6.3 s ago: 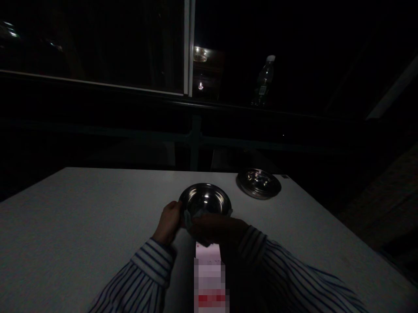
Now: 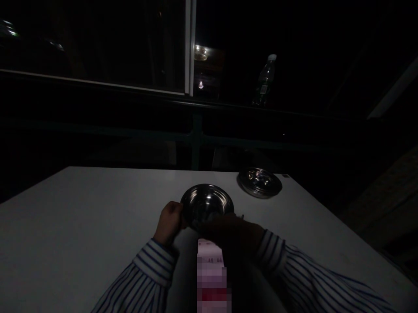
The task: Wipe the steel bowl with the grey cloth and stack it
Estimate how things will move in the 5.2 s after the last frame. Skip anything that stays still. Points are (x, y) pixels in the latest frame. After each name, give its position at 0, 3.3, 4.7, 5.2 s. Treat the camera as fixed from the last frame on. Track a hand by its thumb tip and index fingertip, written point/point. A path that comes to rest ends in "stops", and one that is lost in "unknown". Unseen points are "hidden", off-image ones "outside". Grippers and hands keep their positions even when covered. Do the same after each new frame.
grey cloth: (212, 220) (191, 206) (201, 190) (200, 203)
left hand: (185, 205)/(184, 208) (181, 200)/(186, 197) (183, 200)/(189, 197) (182, 201)/(189, 199)
right hand: (209, 238)/(199, 232) (191, 225)/(184, 221) (208, 193)/(204, 187) unknown

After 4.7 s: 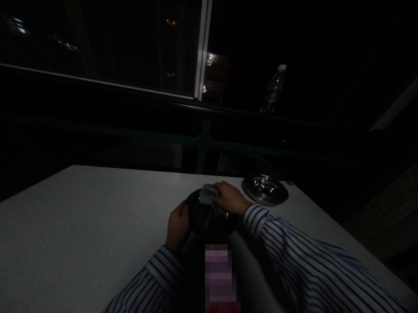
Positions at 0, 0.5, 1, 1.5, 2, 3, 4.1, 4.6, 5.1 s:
grey cloth: (208, 195) (206, 208) (204, 222) (204, 204) (200, 219) (212, 187) (191, 202) (196, 205) (202, 208)

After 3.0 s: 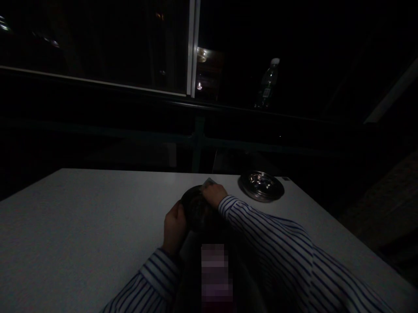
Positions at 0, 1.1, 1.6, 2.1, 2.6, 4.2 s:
grey cloth: (208, 186) (186, 202) (191, 204) (196, 208) (203, 212) (182, 216)
left hand: (184, 204)/(189, 201) (181, 204)/(188, 204) (182, 204)/(189, 204) (182, 205)/(188, 205) (182, 208)/(189, 216) (178, 211)/(186, 212)
right hand: (204, 192)/(201, 192) (188, 208)/(185, 207) (195, 224)/(193, 225) unknown

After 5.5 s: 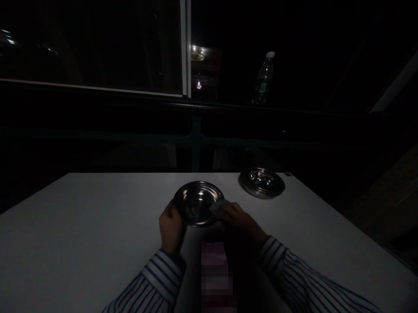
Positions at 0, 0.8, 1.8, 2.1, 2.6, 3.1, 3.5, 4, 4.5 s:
grey cloth: (218, 208) (216, 186) (194, 182) (218, 189) (199, 198) (175, 209) (180, 201) (208, 180) (229, 191)
left hand: (177, 205)/(181, 200) (177, 205)/(181, 199) (176, 204)/(184, 201) (177, 204)/(186, 203) (175, 207)/(182, 202) (182, 213)/(178, 209) (175, 208)/(184, 210) stops
right hand: (218, 225)/(210, 217) (221, 194)/(214, 195) (199, 188)/(198, 191) (222, 196)/(219, 199) unknown

